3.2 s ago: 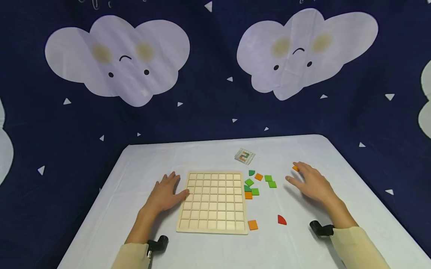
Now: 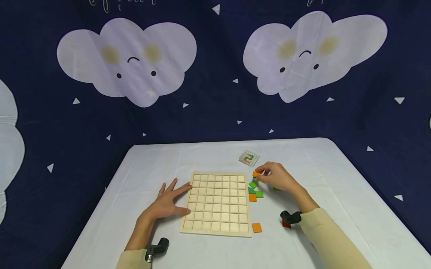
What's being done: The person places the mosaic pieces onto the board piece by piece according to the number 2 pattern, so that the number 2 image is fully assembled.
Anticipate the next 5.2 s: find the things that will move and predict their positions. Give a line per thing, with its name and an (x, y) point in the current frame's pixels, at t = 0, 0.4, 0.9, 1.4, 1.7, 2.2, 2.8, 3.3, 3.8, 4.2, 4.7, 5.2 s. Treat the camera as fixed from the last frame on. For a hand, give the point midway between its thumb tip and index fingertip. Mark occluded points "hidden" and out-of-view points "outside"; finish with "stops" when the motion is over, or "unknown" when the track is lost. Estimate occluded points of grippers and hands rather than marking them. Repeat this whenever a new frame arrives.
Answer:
orange square tile: (256, 174) (249, 176) (241, 178) (231, 180) (226, 181) (222, 182) (216, 182) (212, 184) stops
right hand: (257, 175) (250, 177) (242, 179) (231, 181) (226, 182) (221, 183) (216, 183) (212, 185) (210, 186) (211, 184) (217, 182) (228, 179)

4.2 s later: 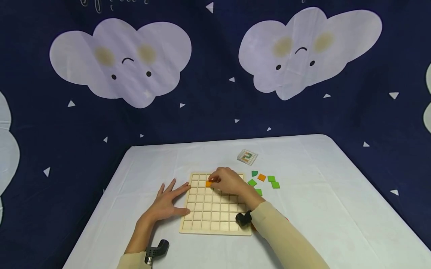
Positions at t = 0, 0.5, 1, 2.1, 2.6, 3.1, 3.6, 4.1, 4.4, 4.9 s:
light green square tile: (252, 183) (252, 183) hidden hidden (253, 183) (253, 182) (248, 179) (239, 179) (234, 180) (226, 182)
right hand: (210, 184) (215, 181) (226, 178) (246, 181) (251, 183) (253, 183) (247, 181) (238, 182) (232, 182) (224, 182)

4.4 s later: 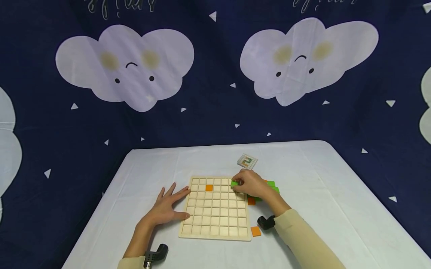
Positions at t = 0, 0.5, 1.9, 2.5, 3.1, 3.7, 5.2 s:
light green square tile: (234, 184) (226, 185) (217, 188) stops
right hand: (233, 186) (224, 186) (216, 190) (228, 181) (243, 178) (253, 178) (252, 181)

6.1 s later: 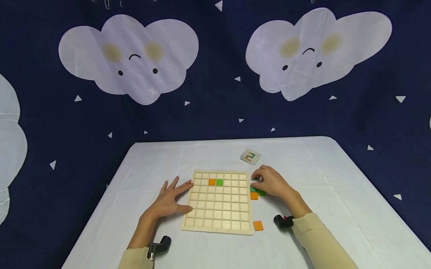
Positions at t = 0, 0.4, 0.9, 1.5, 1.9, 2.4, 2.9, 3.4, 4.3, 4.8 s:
teal quarter-circle tile: (253, 190) (253, 190) (254, 187) (250, 184) (243, 183) (233, 182) (228, 182) stops
right hand: (252, 183) (253, 182) (252, 188) (249, 185) (242, 183) (231, 183) (226, 183) (225, 183) (239, 179) (248, 179)

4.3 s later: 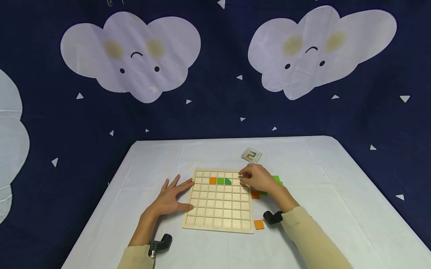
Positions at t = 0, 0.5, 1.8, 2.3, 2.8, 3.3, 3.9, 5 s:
light green square tile: (263, 193) (263, 193) (263, 191) (259, 189) (251, 188) (240, 187) (229, 188) (228, 188)
right hand: (240, 178) (249, 178) (263, 193) (259, 191) (251, 190) (240, 189) (228, 190) (245, 182)

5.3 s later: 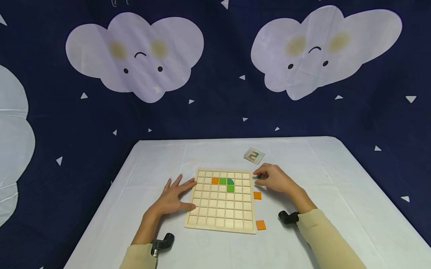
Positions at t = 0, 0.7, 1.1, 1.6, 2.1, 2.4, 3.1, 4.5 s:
teal quarter-circle tile: (259, 176) (260, 175) (261, 176) (261, 177) (259, 177) (257, 178) (250, 180) (234, 191)
right hand: (255, 179) (259, 176) (259, 177) (259, 178) (257, 178) (256, 179) (248, 181) (232, 194)

